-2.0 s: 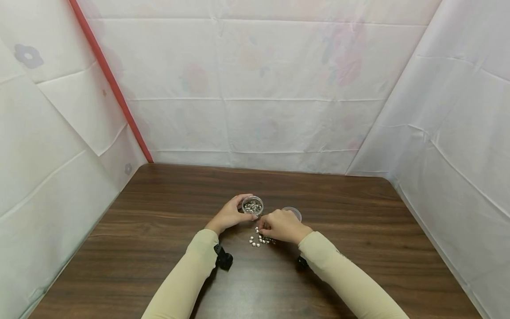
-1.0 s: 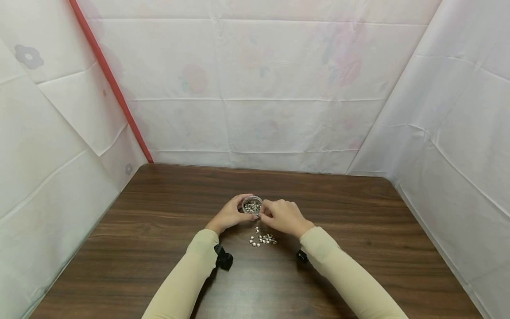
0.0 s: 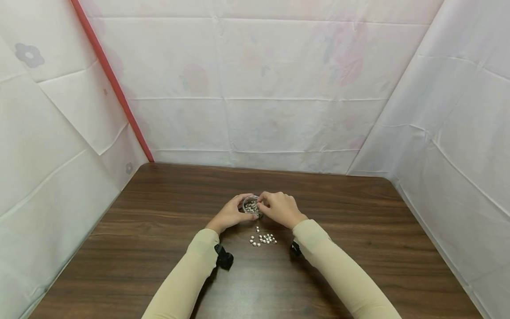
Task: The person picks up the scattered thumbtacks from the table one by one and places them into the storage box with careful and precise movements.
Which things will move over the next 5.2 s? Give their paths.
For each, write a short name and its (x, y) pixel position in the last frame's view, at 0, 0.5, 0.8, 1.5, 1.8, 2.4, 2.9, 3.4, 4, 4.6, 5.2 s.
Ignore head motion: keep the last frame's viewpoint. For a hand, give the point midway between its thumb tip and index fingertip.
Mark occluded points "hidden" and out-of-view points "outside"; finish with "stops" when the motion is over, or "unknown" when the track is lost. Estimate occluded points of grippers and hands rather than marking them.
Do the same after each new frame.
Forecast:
small silver thumbtack: (270, 235) (270, 235) (270, 235) (270, 235) (270, 235) (270, 235) (270, 235) (270, 234) (269, 229) (265, 216) (257, 207)
right hand: (252, 204) (256, 206) (258, 210) (261, 215) (261, 218) (262, 230) (264, 235) (264, 235) (262, 228) (258, 219) (252, 208)

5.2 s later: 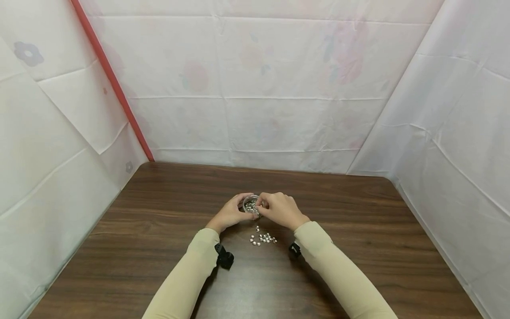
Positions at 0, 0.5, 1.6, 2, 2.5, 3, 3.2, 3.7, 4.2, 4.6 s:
small silver thumbtack: (257, 227) (257, 227) (257, 227) (257, 227) (257, 227) (257, 226) (259, 226) (261, 223) (261, 210) (259, 206)
right hand: (251, 207) (248, 204) (253, 216) (251, 224) (249, 227) (251, 228) (252, 226) (254, 224) (255, 211) (253, 206)

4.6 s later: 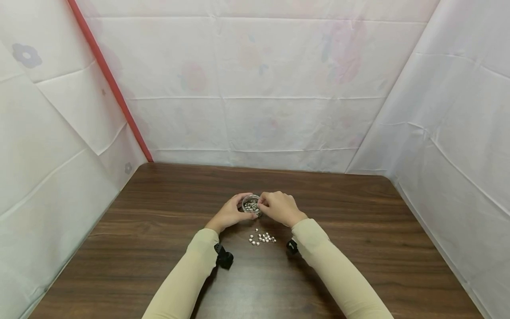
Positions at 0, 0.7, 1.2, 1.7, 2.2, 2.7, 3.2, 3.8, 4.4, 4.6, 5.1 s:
small silver thumbtack: (275, 240) (275, 240) (275, 240) (275, 240) (275, 240) (275, 240) (274, 242) (276, 241) (274, 223) (270, 217) (262, 205)
right hand: (252, 206) (249, 203) (255, 207) (261, 220) (268, 236) (270, 244) (269, 244) (270, 242) (268, 225) (264, 218) (255, 206)

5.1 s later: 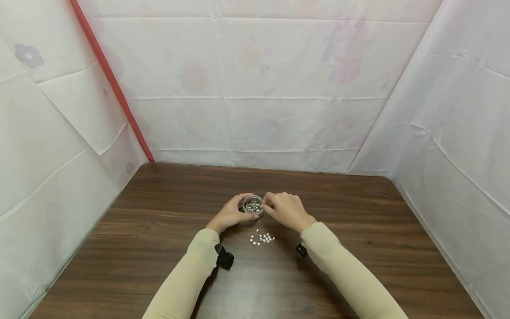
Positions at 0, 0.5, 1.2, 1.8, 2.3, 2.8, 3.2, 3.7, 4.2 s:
right hand: (256, 206) (252, 201) (254, 204) (259, 223) unknown

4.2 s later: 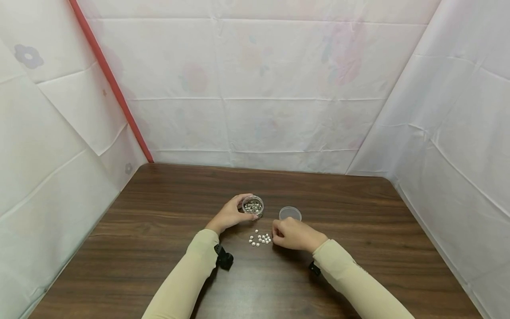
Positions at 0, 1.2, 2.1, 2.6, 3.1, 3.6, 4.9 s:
small silver thumbtack: (273, 237) (270, 215) (260, 202) (258, 201) hidden hidden hidden
right hand: (269, 237) (267, 217) (253, 204) (251, 204) (256, 212) (259, 227) (263, 243)

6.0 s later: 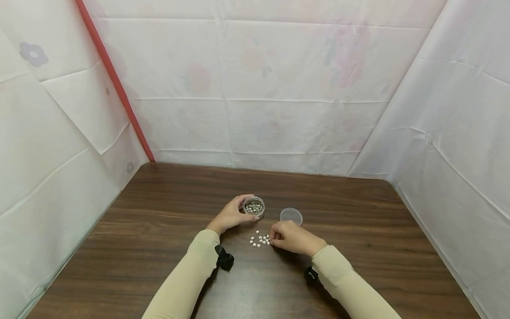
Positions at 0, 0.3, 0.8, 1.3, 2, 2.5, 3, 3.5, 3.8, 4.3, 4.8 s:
small silver thumbtack: (270, 242) (270, 240) (266, 218) (261, 207) (256, 205) hidden hidden hidden hidden hidden hidden
right hand: (265, 243) (264, 240) (259, 220) (254, 209) (250, 207) (252, 209) (256, 218) (260, 232) (263, 235) (263, 240) (263, 240)

